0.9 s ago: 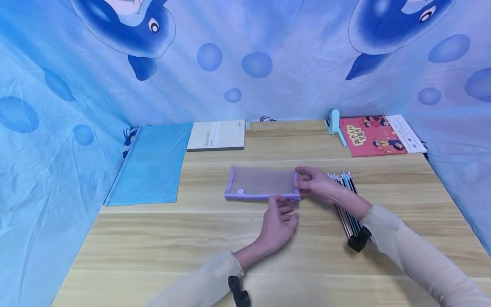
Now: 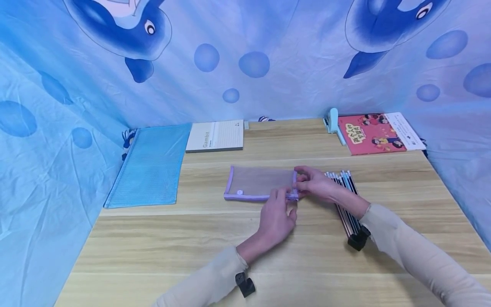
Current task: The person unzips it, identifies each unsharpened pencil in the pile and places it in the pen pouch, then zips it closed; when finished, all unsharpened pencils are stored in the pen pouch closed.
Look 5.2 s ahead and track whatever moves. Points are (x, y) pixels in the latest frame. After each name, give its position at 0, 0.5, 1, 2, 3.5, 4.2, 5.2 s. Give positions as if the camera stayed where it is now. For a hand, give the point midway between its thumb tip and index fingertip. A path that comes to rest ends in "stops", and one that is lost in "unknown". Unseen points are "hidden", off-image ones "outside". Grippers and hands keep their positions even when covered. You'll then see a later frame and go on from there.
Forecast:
left hand: (289, 202) (286, 201) (289, 200) (249, 204) (250, 202) (262, 200) (258, 191)
right hand: (291, 178) (292, 178) (292, 180) (295, 178) (294, 176) (296, 174) (326, 193)

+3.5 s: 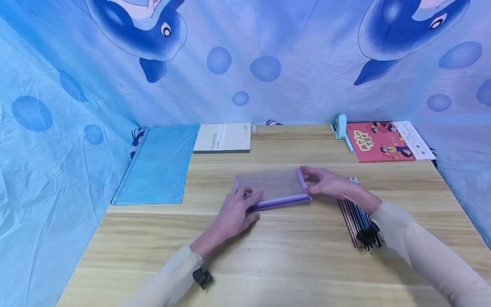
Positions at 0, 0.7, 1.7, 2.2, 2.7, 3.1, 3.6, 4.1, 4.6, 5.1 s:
purple mesh pen pouch: (272, 188) (273, 189) (263, 193) (262, 194) (262, 194) (263, 193) (264, 193) stops
pink unsharpened pencil: hidden hidden (344, 214) (344, 214) (342, 214) (341, 215) (333, 209) (309, 191) (289, 184) (280, 187)
left hand: (257, 204) (268, 202) (265, 193) (265, 193) (265, 193) (266, 193) (266, 191) (266, 189) stops
right hand: (301, 180) (304, 178) (333, 198) (333, 197) (332, 199) (332, 202) (325, 195) (311, 175) (294, 170) (281, 176)

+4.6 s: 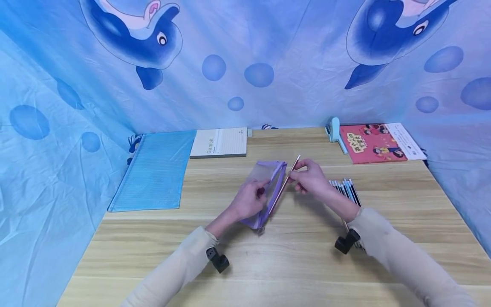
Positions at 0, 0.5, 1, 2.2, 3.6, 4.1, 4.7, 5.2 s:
pink unsharpened pencil: (285, 186) (275, 189) (269, 191) hidden hidden hidden hidden hidden
yellow unsharpened pencil: hidden hidden hidden (341, 214) (324, 201) (295, 184) (277, 181) (271, 185)
right hand: (289, 172) (277, 178) (274, 179) (329, 197) (320, 184) (299, 168) (281, 170) (274, 175)

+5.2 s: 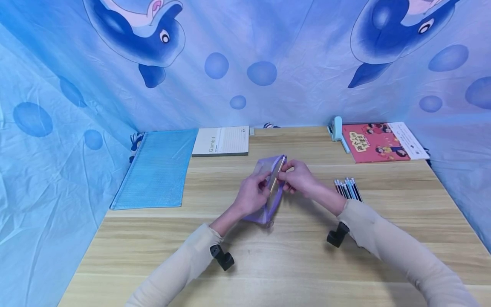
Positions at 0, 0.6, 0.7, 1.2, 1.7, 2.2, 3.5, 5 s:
right hand: (276, 174) (279, 172) (282, 172) (309, 177) (331, 189) (342, 197) (342, 199) (339, 196)

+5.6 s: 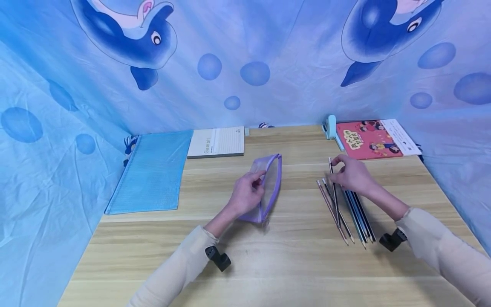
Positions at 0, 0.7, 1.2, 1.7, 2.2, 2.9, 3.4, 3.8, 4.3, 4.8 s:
dark unsharpened pencil: (335, 193) (296, 179) (278, 180) (272, 183) (269, 186) hidden hidden hidden hidden hidden
right hand: (328, 172) (303, 159) (283, 163) (274, 170) (274, 172) (303, 169) (330, 180) (340, 191) (345, 196) (343, 193)

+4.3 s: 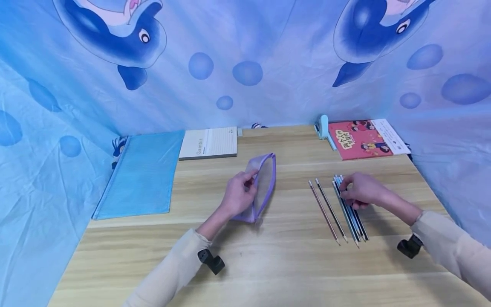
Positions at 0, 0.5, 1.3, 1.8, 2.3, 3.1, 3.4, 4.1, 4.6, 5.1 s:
black striped unsharpened pencil: hidden hidden (344, 207) (334, 189) (318, 176) (277, 173) (268, 177) (263, 180) hidden hidden
right hand: (338, 196) (336, 193) (333, 190) (331, 170) (320, 159) (283, 157) (273, 162) (265, 172) (278, 167) (311, 163)

